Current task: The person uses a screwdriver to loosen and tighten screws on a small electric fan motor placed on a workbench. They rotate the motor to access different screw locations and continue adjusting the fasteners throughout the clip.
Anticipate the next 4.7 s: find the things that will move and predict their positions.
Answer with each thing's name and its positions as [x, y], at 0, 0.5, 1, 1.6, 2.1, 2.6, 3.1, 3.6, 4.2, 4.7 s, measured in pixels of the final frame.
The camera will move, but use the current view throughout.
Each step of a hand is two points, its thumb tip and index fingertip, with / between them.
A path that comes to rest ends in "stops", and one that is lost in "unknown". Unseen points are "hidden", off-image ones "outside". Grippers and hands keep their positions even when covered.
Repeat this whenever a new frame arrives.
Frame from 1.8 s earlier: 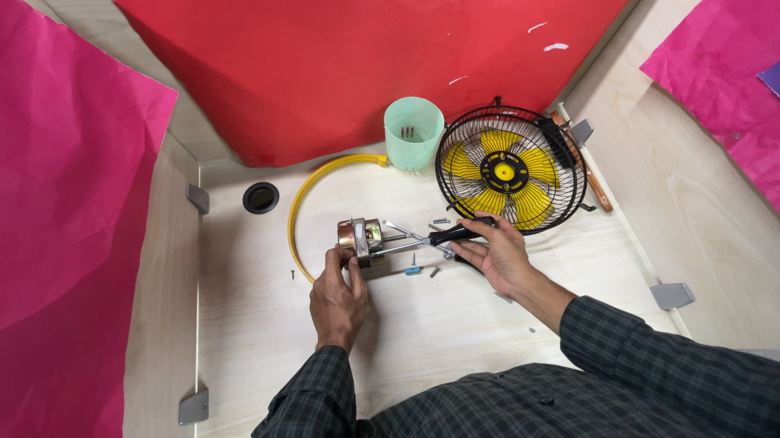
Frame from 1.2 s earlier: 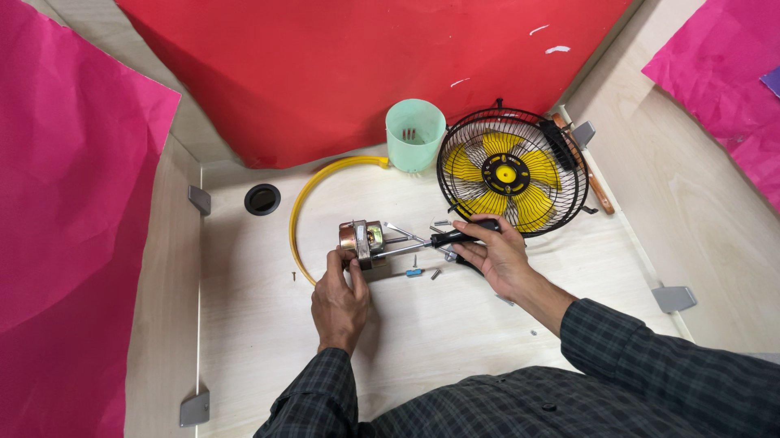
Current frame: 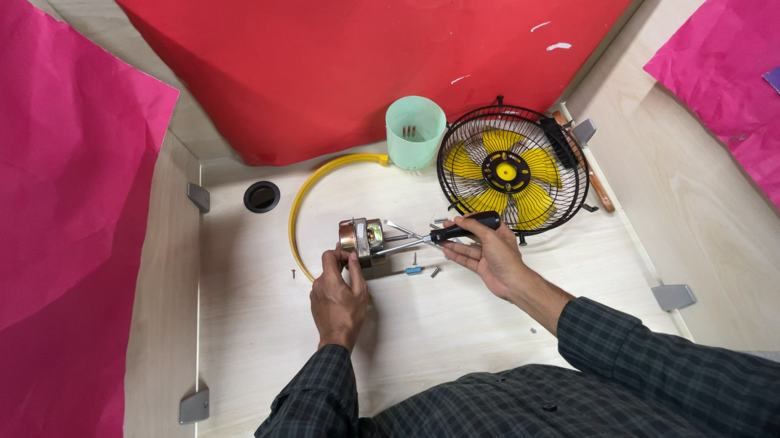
black-handled screwdriver: [436, 236] [437, 235] [446, 229] [437, 282] [434, 285] [434, 287] [437, 280] [441, 223] [438, 226] [435, 231]
left hand: [354, 257]/[350, 262] [355, 261]/[350, 261] [357, 263]/[353, 262] [359, 262]/[356, 260] [362, 263]/[359, 259] [361, 260]/[354, 255] [362, 263]/[358, 261] [379, 261]/[360, 261] [379, 260]/[362, 262] [371, 265]/[355, 260]
right hand: [461, 222]/[461, 223] [459, 220]/[458, 222] [466, 205]/[478, 202] [397, 260]/[396, 250] [395, 266]/[390, 248] [393, 270]/[386, 253] [405, 257]/[393, 242] [477, 185]/[469, 192] [476, 192]/[470, 202] [453, 210]/[454, 213]

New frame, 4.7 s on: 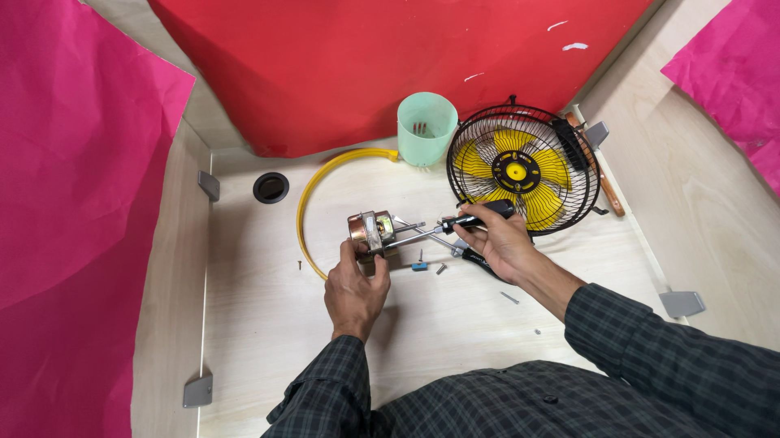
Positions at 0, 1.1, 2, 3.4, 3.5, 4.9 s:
right hand: [465, 206]/[466, 209] [480, 227]/[486, 213] [473, 218]/[487, 206] [470, 204]/[475, 200] [469, 205]/[473, 201] [467, 203]/[480, 198]

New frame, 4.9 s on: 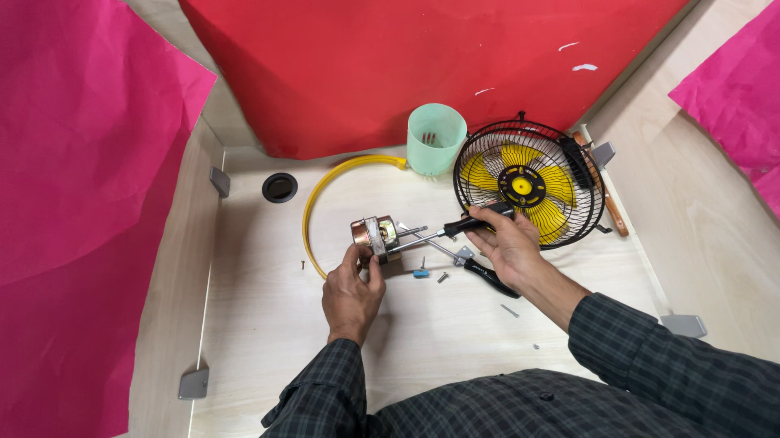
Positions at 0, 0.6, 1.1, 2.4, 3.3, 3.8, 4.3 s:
black-handled screwdriver: [450, 229] [452, 227] [454, 228] [456, 229] [454, 243] [449, 277] [447, 282]
right hand: [474, 208]/[486, 205] [478, 209]/[491, 209] [477, 214]/[492, 214] [484, 220]/[494, 214] [429, 210]/[423, 204] [416, 270]/[396, 250] [411, 271]/[397, 257]

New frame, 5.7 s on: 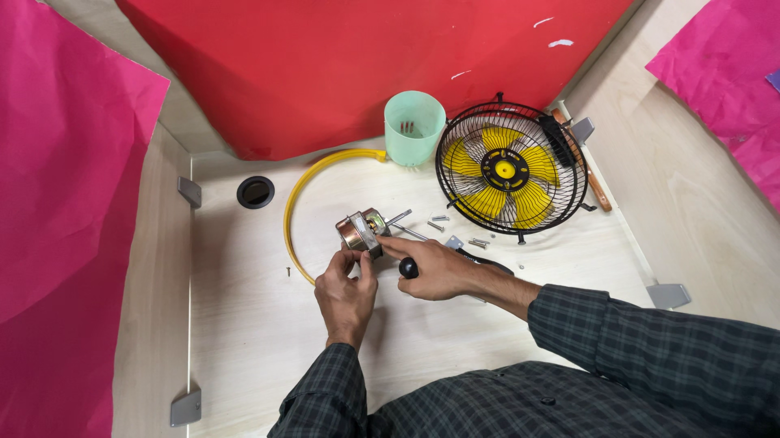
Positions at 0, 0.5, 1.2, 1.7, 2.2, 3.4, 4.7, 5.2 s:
black-handled screwdriver: [436, 281] [444, 283] [443, 283] [437, 228] [445, 219] stops
left hand: [366, 256]/[362, 258] [366, 256]/[363, 259] [364, 252]/[362, 256] [364, 252]/[364, 258] [372, 253]/[362, 259] [379, 244]/[358, 255] stops
right hand: [411, 284]/[382, 233] [413, 285]/[385, 235] [411, 284]/[381, 235] [444, 195]/[454, 166] [474, 196]/[491, 181] stops

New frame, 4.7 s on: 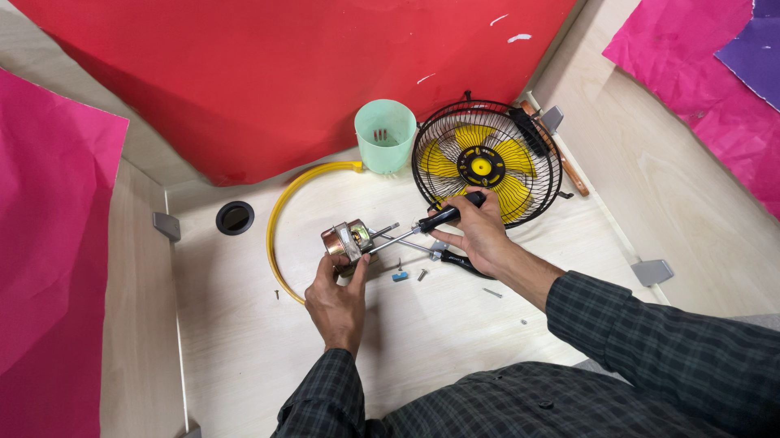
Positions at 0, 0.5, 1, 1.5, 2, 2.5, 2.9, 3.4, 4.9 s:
black-handled screwdriver: [425, 225] [424, 225] [423, 224] [423, 224] [425, 224] [421, 218] [431, 225] [415, 278] [420, 278]
right hand: [448, 201]/[464, 190] [448, 199]/[464, 187] [449, 194]/[461, 187] [448, 194]/[462, 188] [452, 195]/[463, 189] [443, 188]/[447, 178] [425, 189]/[430, 177] [399, 294]/[370, 287] [418, 292]/[365, 239]

